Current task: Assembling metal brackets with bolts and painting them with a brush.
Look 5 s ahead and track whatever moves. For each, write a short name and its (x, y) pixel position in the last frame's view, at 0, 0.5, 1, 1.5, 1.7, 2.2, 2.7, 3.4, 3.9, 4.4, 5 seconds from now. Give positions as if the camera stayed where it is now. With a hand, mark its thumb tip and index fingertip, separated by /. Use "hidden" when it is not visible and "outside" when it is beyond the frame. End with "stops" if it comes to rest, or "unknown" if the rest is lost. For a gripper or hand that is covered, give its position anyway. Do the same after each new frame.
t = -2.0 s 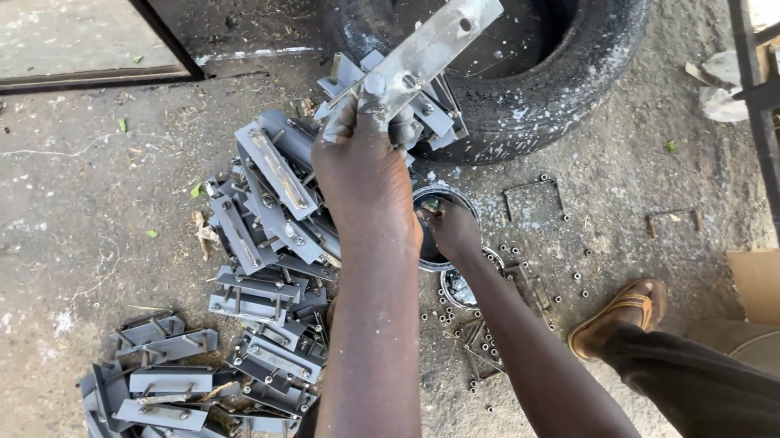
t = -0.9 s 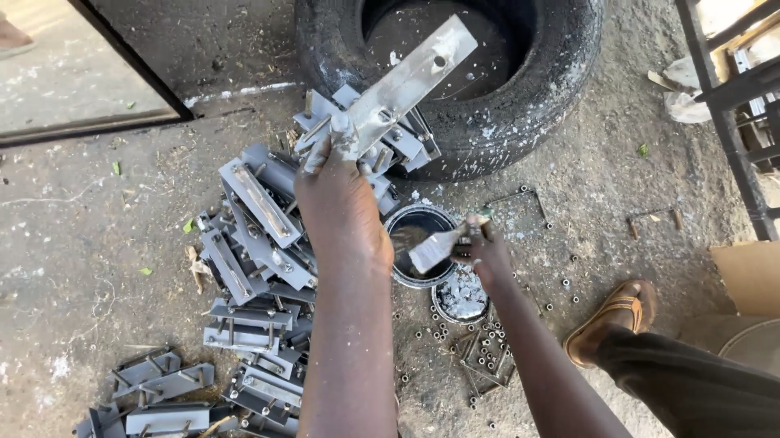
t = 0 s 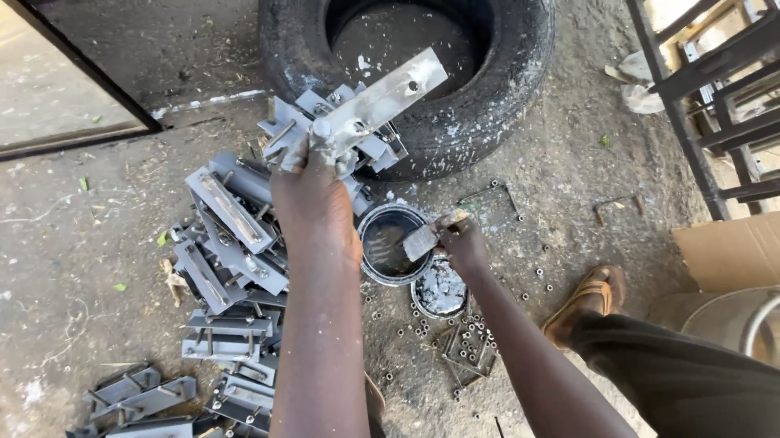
metal angle bracket with holes: (380, 102) (451, 116) (512, 158) (523, 157) (535, 148) (536, 144) (536, 137) (533, 154) (532, 154) (525, 147) (575, 167)
paintbrush with green-tipped handle: (434, 232) (635, 119) (616, 131) (657, 115) (720, 97) (696, 104) (728, 95) (656, 112) (658, 111) (671, 103) (733, 80)
left hand: (320, 146)/(331, 131) (387, 145)/(413, 141) (466, 186)/(459, 168) (472, 179)/(473, 165) (469, 162)/(479, 161) (467, 154)/(484, 159) (465, 152)/(479, 158) (478, 181)/(487, 171) (480, 176)/(474, 162) (470, 163)/(464, 147) (513, 209)/(518, 172)
right hand: (443, 229)/(445, 234) (632, 120)/(650, 112) (607, 127)/(605, 116) (644, 115)/(648, 104) (715, 89)/(710, 88) (687, 97)/(687, 94) (717, 85)/(722, 81) (641, 112)/(646, 104) (645, 108)/(643, 100) (656, 100)/(656, 89) (715, 104)/(709, 82)

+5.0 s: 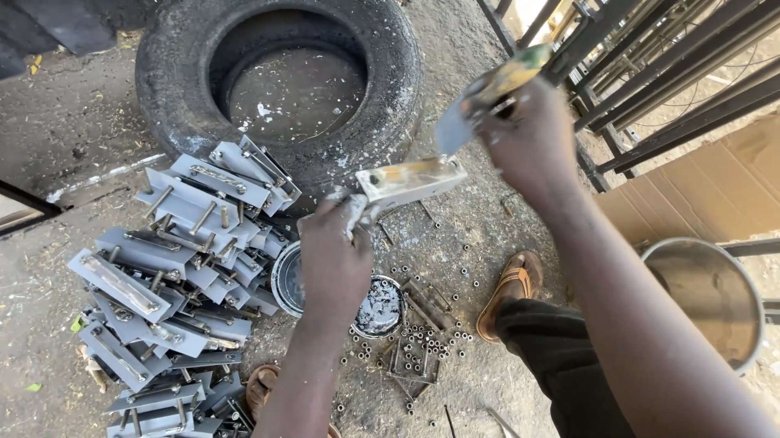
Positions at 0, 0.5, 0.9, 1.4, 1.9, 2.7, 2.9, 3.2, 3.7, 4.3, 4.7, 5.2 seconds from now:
metal angle bracket with holes: (411, 183) (398, 185) (405, 191) (412, 190) (393, 184) (387, 173) (388, 180) (381, 171) (381, 179) (389, 184) (392, 192) (342, 203)
paintbrush with green-tipped handle: (487, 97) (474, 118) (424, 121) (425, 117) (442, 127) (504, 110) (447, 123) (501, 110) (488, 117) (459, 127) (418, 131) (386, 162)
left hand: (369, 230)/(365, 196) (353, 230)/(359, 205) (361, 231)/(373, 206) (378, 230)/(380, 202) (359, 226)/(366, 199) (331, 216)/(340, 194) (331, 226)/(346, 195) (329, 209)/(339, 193) (331, 216)/(337, 197) (335, 225)/(350, 196) (350, 219)/(355, 199) (319, 217)/(316, 210)
right hand: (482, 118)/(473, 101) (465, 130)/(467, 130) (414, 122)/(410, 118) (407, 119)/(403, 111) (427, 136)/(430, 143) (497, 109)/(497, 110) (436, 126)/(433, 118) (491, 107)/(492, 108) (481, 121)/(485, 121) (449, 132)/(450, 130) (419, 129)/(412, 124) (381, 171)/(373, 152)

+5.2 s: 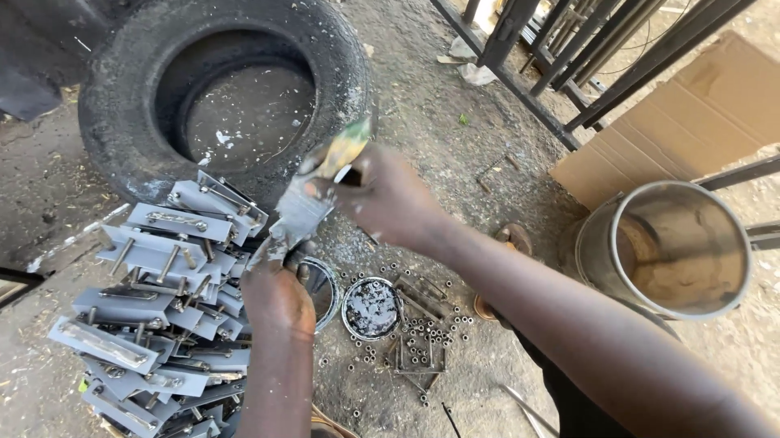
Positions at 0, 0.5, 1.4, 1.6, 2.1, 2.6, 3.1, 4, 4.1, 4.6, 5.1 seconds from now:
metal angle bracket with holes: (301, 221) (309, 216) (289, 182) (296, 181) (333, 185) (331, 202) (218, 216) (131, 241) (138, 234) (276, 227) (325, 222)
paintbrush with green-tipped handle: (321, 179) (347, 156) (370, 161) (359, 180) (376, 192) (401, 178) (340, 260) (313, 276) (312, 276) (364, 183) (363, 180)
left hand: (279, 241)/(278, 234) (284, 236)/(274, 243) (278, 253)/(288, 246) (286, 258)/(304, 245) (292, 256)/(312, 264) (306, 268)/(296, 250) (236, 268)/(239, 265) (139, 284)/(158, 279) (142, 291)/(153, 282) (240, 287)/(254, 264) (274, 272)/(285, 254)
right hand: (316, 190)/(307, 172) (338, 166)/(335, 148) (362, 183)/(359, 188) (337, 202)/(336, 200) (349, 207)/(358, 209) (384, 178)/(387, 173) (335, 262)/(338, 253) (307, 283)/(325, 272) (312, 280)/(322, 273) (364, 169)/(373, 164) (362, 171)/(360, 174)

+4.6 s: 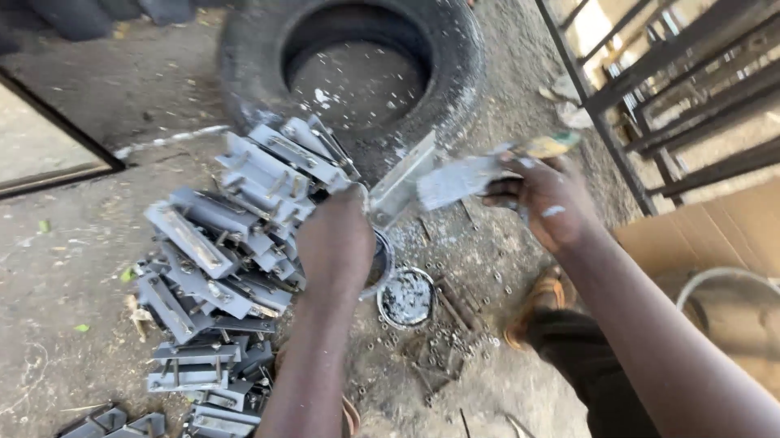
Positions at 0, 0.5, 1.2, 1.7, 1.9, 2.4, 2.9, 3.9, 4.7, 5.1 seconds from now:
metal angle bracket with holes: (401, 180) (435, 193) (430, 185) (433, 183) (430, 181) (433, 180) (440, 180) (452, 181) stops
paintbrush with green-tipped handle: (494, 168) (493, 165) (535, 131) (545, 134) (532, 139) (472, 193) (485, 193) (535, 131) (526, 141) (540, 124)
left hand: (354, 222)/(364, 208) (379, 222)/(387, 210) (374, 220)/(376, 201) (378, 216)/(379, 203) (375, 214)/(377, 199) (391, 225)/(384, 207) (391, 222)/(388, 204) (394, 207)/(398, 197) (396, 217)/(399, 201) (395, 216)/(397, 201)
right hand: (502, 154)/(507, 153) (498, 155)/(491, 158) (544, 126)/(540, 133) (555, 125)/(547, 132) (539, 131)/(530, 140) (476, 195)/(471, 189) (496, 216)/(482, 180) (551, 145)/(546, 127) (528, 152)/(522, 130) (555, 137)/(550, 117)

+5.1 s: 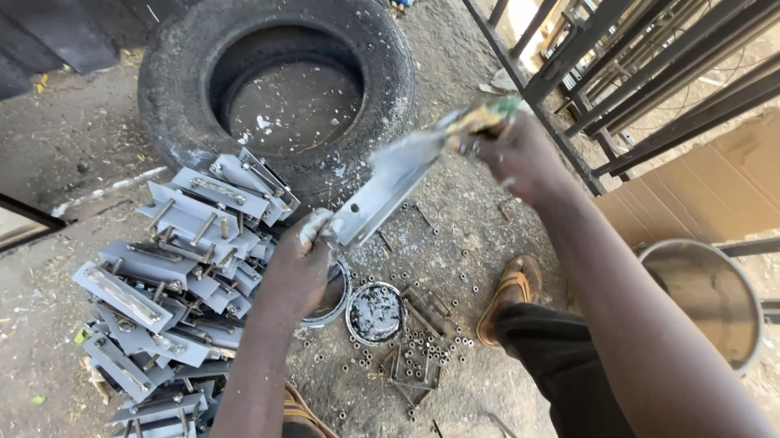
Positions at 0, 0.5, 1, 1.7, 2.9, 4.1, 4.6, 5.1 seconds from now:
metal angle bracket with holes: (378, 201) (388, 209) (382, 214) (393, 220) (383, 201) (395, 219) (389, 214) (382, 207)
paintbrush with green-tipped handle: (441, 135) (467, 130) (482, 135) (467, 159) (475, 121) (430, 180) (451, 148) (450, 152)
left hand: (319, 244)/(324, 227) (319, 247)/(323, 231) (318, 249)/(321, 235) (333, 250)/(341, 236) (327, 245)/(335, 240) (342, 253)/(348, 235) (333, 250)/(337, 227) (352, 256)/(343, 224)
right hand: (456, 146)/(451, 126) (470, 145)/(463, 125) (495, 145)/(490, 130) (476, 172)/(462, 153) (480, 127)/(488, 116) (443, 187)/(428, 176) (471, 158)/(468, 147) (460, 146)/(459, 142)

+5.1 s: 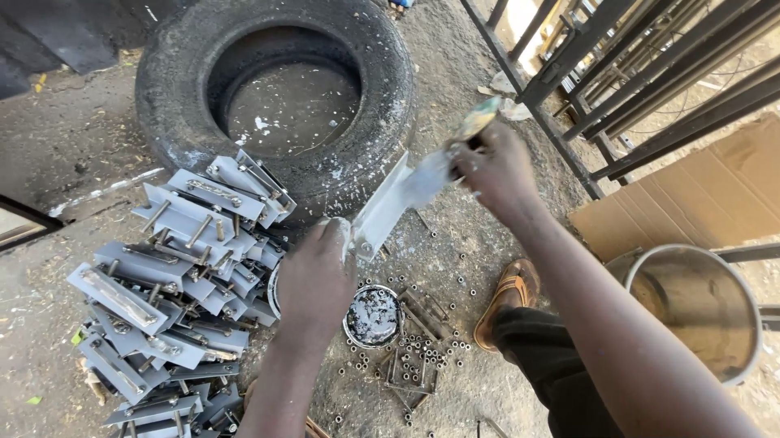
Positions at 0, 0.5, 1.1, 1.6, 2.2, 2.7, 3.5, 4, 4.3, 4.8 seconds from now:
metal angle bracket with holes: (380, 209) (376, 208) (378, 205) (388, 212) (380, 212) (392, 206) (359, 191) (352, 190) (356, 192) (344, 200)
paintbrush with green-tipped handle: (448, 156) (443, 165) (459, 148) (436, 172) (449, 152) (474, 123) (467, 140) (446, 164) (453, 170) (432, 214)
left hand: (350, 258)/(340, 227) (342, 255)/(335, 236) (336, 254)/(335, 236) (340, 256)/(348, 235) (333, 252)/(331, 226) (338, 249)/(325, 220) (303, 240)/(312, 213) (311, 242)/(306, 222) stops
right hand: (458, 150)/(458, 145) (448, 172)/(444, 165) (455, 162)/(458, 150) (454, 168)/(444, 155) (450, 154)/(453, 135) (478, 130)/(484, 115) (461, 130)/(459, 132) (455, 127)/(457, 143) (452, 134)/(449, 142) (428, 180)/(430, 193)

